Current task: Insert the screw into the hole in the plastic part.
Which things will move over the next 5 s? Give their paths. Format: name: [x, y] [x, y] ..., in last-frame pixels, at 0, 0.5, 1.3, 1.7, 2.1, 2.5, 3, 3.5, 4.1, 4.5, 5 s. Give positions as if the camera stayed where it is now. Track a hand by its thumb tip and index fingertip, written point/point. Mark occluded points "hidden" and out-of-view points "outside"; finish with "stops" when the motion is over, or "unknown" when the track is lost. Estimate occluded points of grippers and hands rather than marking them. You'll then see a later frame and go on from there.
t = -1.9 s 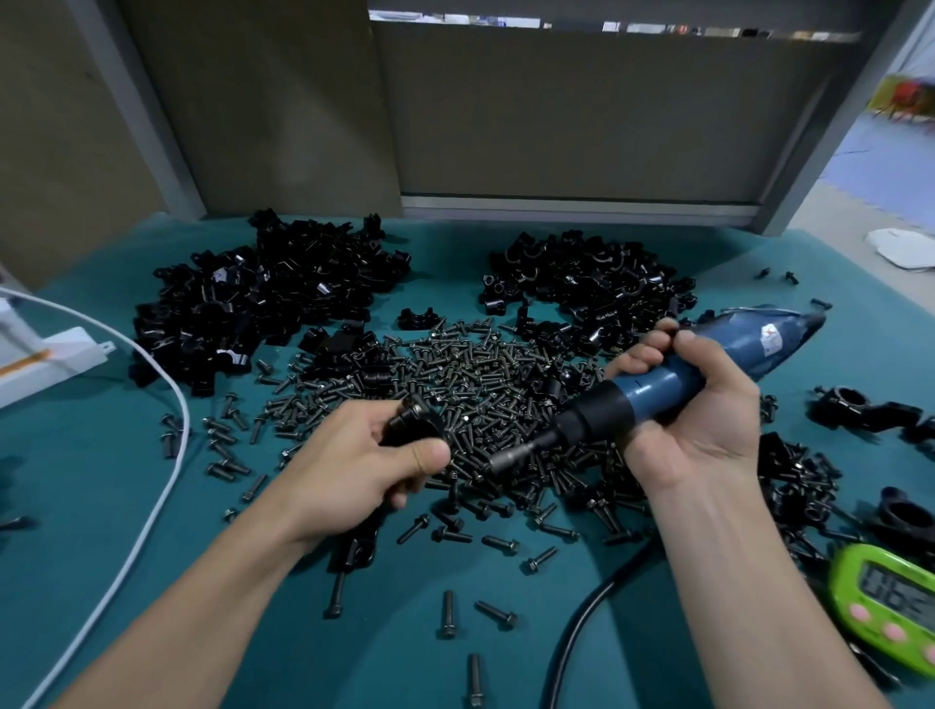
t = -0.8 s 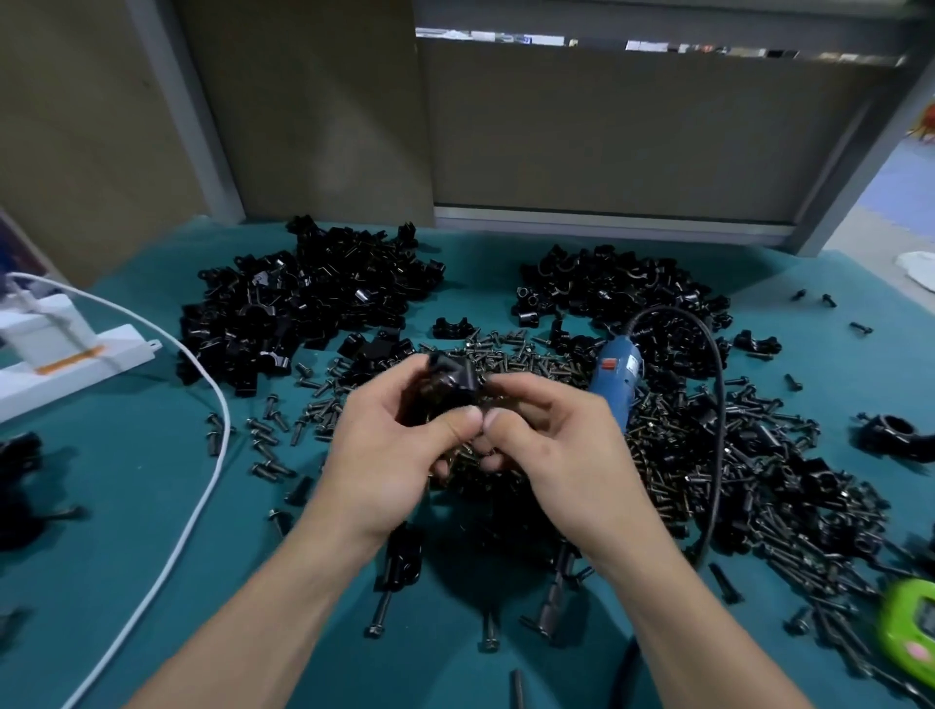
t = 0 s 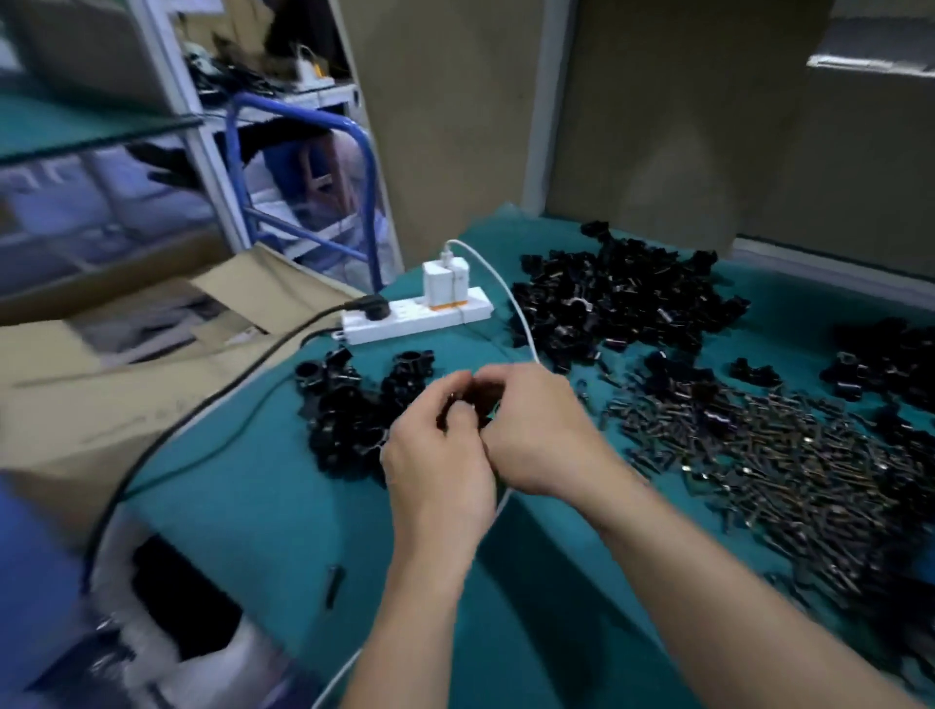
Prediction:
black plastic clamp body: hidden hidden hidden [710, 381] [798, 460] [807, 449] [844, 461] [827, 459] [751, 434] [749, 428] [788, 449]
left hand: [456, 407]/[484, 371] [511, 421]/[531, 384] [617, 382]/[642, 379] [722, 409]/[726, 342] [836, 475]/[837, 447] [833, 469]/[834, 413] [821, 458]/[842, 449] [859, 473]/[890, 465] [756, 425]/[773, 446] [758, 422]/[773, 441] [815, 463]/[814, 451]
right hand: [468, 423]/[459, 411] [554, 350]/[537, 320] [629, 337]/[611, 298] [741, 364]/[747, 335] [831, 477]/[840, 446] [824, 481]/[823, 467] [814, 494]/[852, 455] [833, 490]/[855, 466] outside [933, 396]/[898, 378] [914, 447]/[884, 461]

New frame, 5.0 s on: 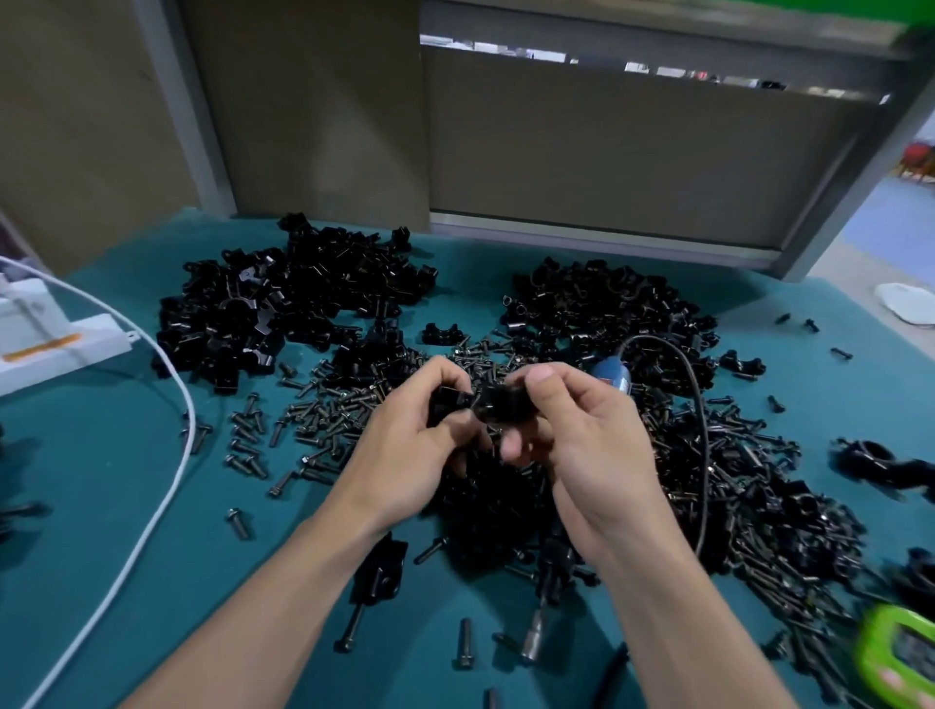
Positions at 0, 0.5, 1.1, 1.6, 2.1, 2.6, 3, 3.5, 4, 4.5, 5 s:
black plastic clamp body: [451, 406] [478, 439] [469, 426] [463, 411] [468, 418] [472, 414] [458, 409] [472, 423] [470, 432] [467, 438] [484, 425]
black plastic clamp cap: [505, 403] [511, 425] [491, 409] [483, 401] [486, 402] [497, 403] [514, 392] [492, 409] [491, 432] [490, 435] [498, 423]
left hand: [475, 413]/[473, 401] [534, 470]/[509, 461] [530, 438]/[512, 419] [496, 401]/[500, 399] [478, 407]/[498, 400] [493, 417]/[505, 404] [486, 421]/[485, 417] [494, 438]/[518, 363] [500, 448]/[517, 443] [471, 488]/[497, 372] [490, 424]/[499, 408]
right hand: [528, 373]/[504, 394] [530, 379]/[509, 412] [520, 380]/[497, 416] [488, 425]/[472, 390] [497, 429]/[487, 392] [503, 433]/[496, 388] [497, 415]/[513, 377] [507, 384]/[513, 385] [480, 451]/[470, 407] [481, 451]/[480, 406] [475, 442]/[478, 391]

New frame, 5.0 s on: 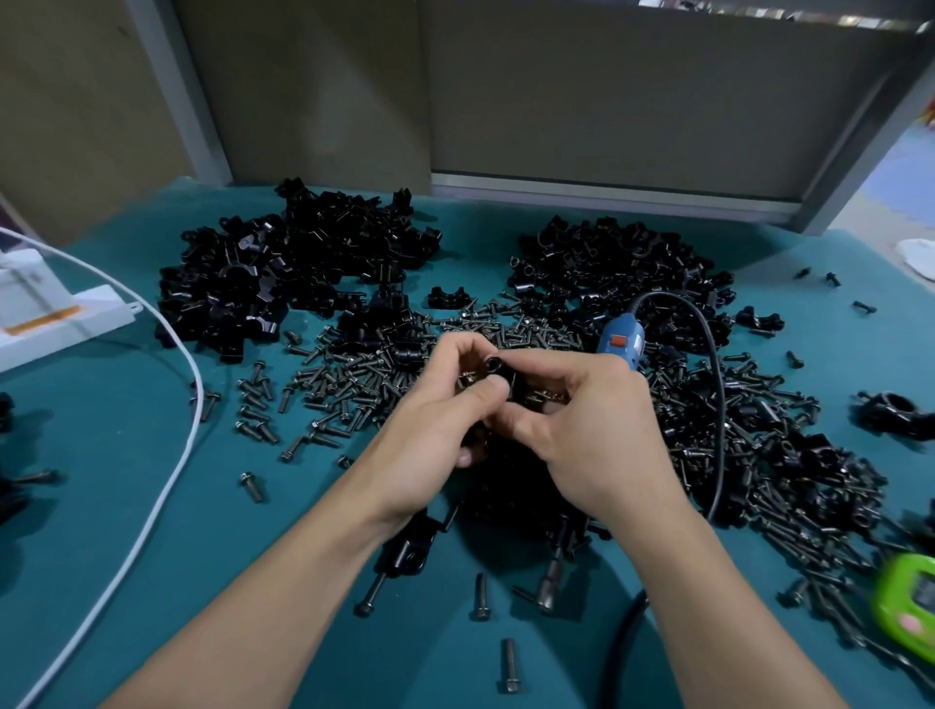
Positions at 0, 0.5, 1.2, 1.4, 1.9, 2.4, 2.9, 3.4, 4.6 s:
black plastic clamp body: [492, 383] [499, 378] [466, 391] [468, 382] [464, 392] [475, 394] [499, 403] [508, 407] [511, 406]
black plastic clamp cap: [507, 380] [509, 370] [486, 380] [484, 375] [482, 385] [490, 387] [515, 400] [524, 404] [530, 408]
left hand: [499, 381]/[508, 365] [485, 366]/[506, 375] [480, 364]/[497, 364] [463, 333]/[503, 374] [465, 350]/[497, 370] [471, 381]/[476, 360] [501, 387]/[500, 371] [514, 398]/[506, 370] [523, 413]/[516, 369]
right hand: [483, 401]/[486, 348] [487, 398]/[514, 360] [483, 401]/[485, 341] [470, 399]/[481, 341] [477, 413]/[483, 375] [476, 413]/[504, 373] [701, 475]/[682, 476] [718, 485]/[721, 499] [551, 396]/[560, 393]

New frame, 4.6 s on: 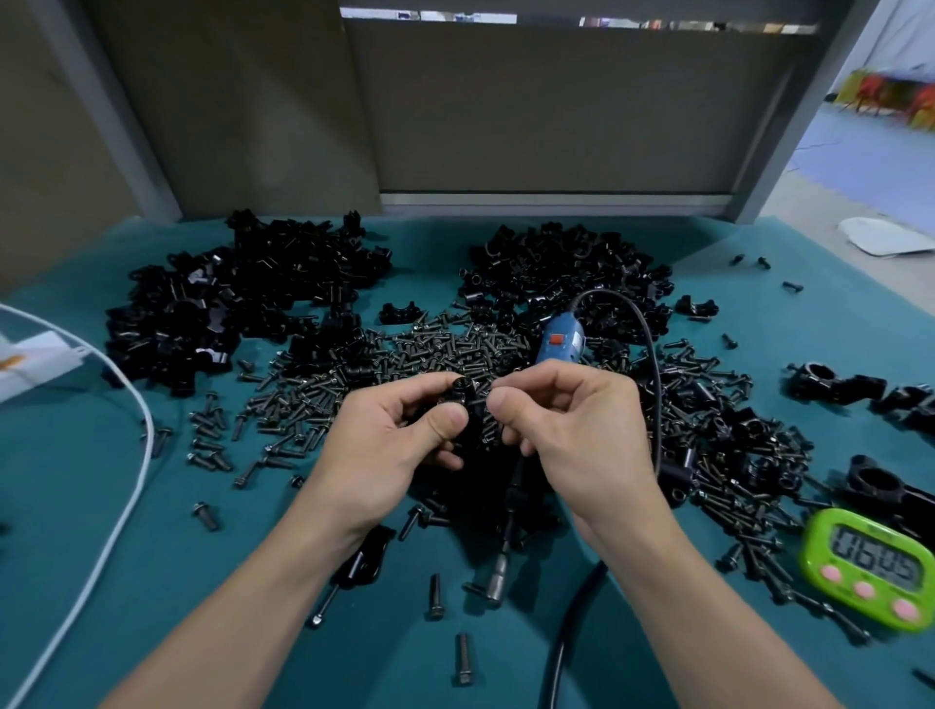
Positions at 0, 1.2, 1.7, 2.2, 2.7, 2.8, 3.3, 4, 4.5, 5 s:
blue electric screwdriver: [558, 346] [558, 346] [558, 346] [558, 346] [558, 346] [558, 346] [558, 346] [519, 422] [563, 358] [563, 358]
black plastic clamp body: [453, 409] [442, 410] [438, 415] [438, 414] [435, 419] [438, 423] [421, 404] [416, 408] [380, 392] [298, 366]
black plastic clamp cap: [470, 409] [462, 405] [458, 408] [459, 407] [455, 413] [458, 418] [437, 403] [432, 406] [395, 389] [311, 359]
dark metal screw: [486, 405] [474, 412] [465, 415] [469, 419] [464, 424] [467, 430] hidden hidden hidden hidden
left hand: [461, 415]/[458, 374] [466, 420]/[475, 378] [469, 430]/[477, 367] [469, 426]/[481, 381] [463, 429]/[473, 386] [462, 441]/[480, 402] [431, 409]/[446, 385] [421, 396]/[434, 393] [381, 372]/[397, 371] [287, 345]/[305, 342]
right hand: [486, 396]/[492, 391] [481, 410]/[480, 425] [476, 407]/[481, 433] [472, 425]/[474, 428] [467, 416]/[472, 443] [469, 428]/[471, 442] [581, 419]/[570, 419] [541, 511]/[476, 492] [515, 491]/[516, 497] [462, 390]/[441, 371]

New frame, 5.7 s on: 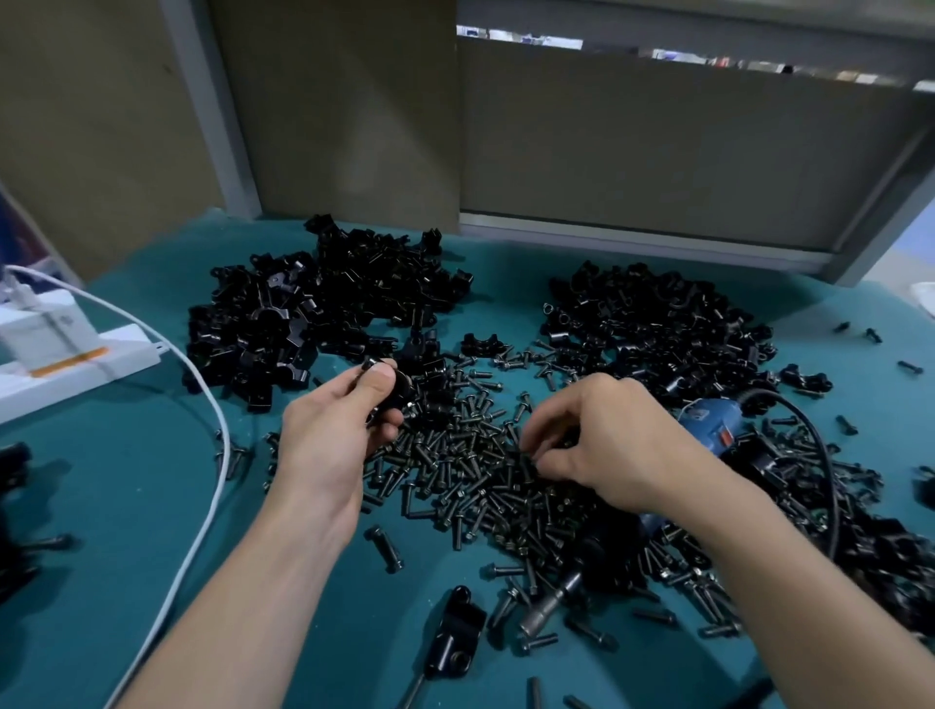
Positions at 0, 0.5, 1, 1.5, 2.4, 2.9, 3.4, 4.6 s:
black plastic clamp body: [386, 390] [426, 393] [399, 378] [380, 372] [520, 472] [527, 459] [531, 463] [523, 458]
black plastic clamp cap: [400, 389] [439, 384] [409, 368] [396, 373] [544, 468] [548, 453] [554, 455] [544, 451]
dark metal screw: hidden hidden hidden hidden [575, 460] [560, 458] [565, 460] [554, 460]
left hand: [383, 372]/[391, 364] [441, 389]/[443, 367] [409, 374]/[414, 355] [385, 362]/[394, 358] [545, 491]/[562, 443] [559, 472]/[573, 443] [563, 485]/[568, 414] [552, 474]/[573, 448]
right hand: [540, 460]/[518, 451] [555, 405]/[517, 432] [585, 402]/[559, 365] [501, 477]/[473, 458] [578, 463]/[584, 440] [573, 450]/[575, 455] [574, 426]/[581, 489] [566, 436]/[579, 492]

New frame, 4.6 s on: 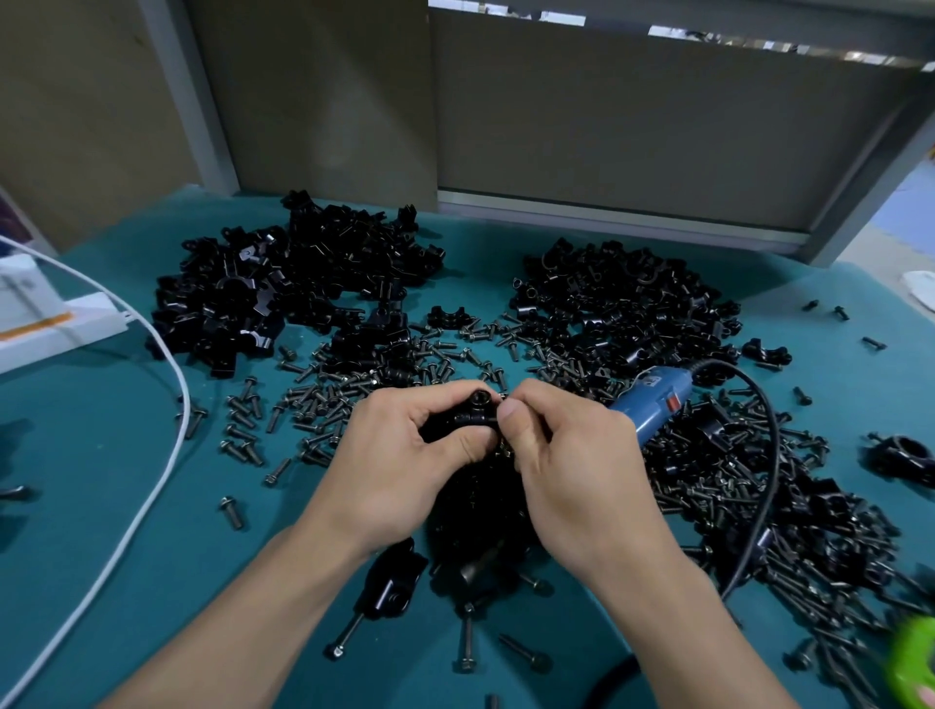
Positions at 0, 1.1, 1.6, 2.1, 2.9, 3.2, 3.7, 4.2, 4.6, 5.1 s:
black plastic clamp body: [463, 415] [455, 412] [462, 415] [470, 417] [464, 415] [461, 416] [465, 420] [463, 424] [458, 423] [454, 433]
black plastic clamp cap: [484, 409] [475, 406] [481, 409] [490, 411] [483, 408] [480, 410] [483, 412] [481, 418] [473, 414] [469, 428]
left hand: [491, 431]/[512, 406] [487, 425]/[506, 400] [492, 431]/[509, 404] [492, 432]/[508, 381] [484, 424]/[508, 385] [486, 428]/[516, 386] [485, 430]/[513, 407] [483, 438]/[508, 413] [475, 420]/[503, 406] [456, 418]/[485, 410]
right hand: [505, 395]/[515, 447] [496, 410]/[504, 431] [501, 410]/[504, 434] [510, 390]/[527, 451] [498, 406]/[511, 447] [496, 414]/[511, 454] [501, 422]/[496, 422] [498, 423]/[493, 435] [491, 414]/[498, 421] [518, 417]/[508, 400]

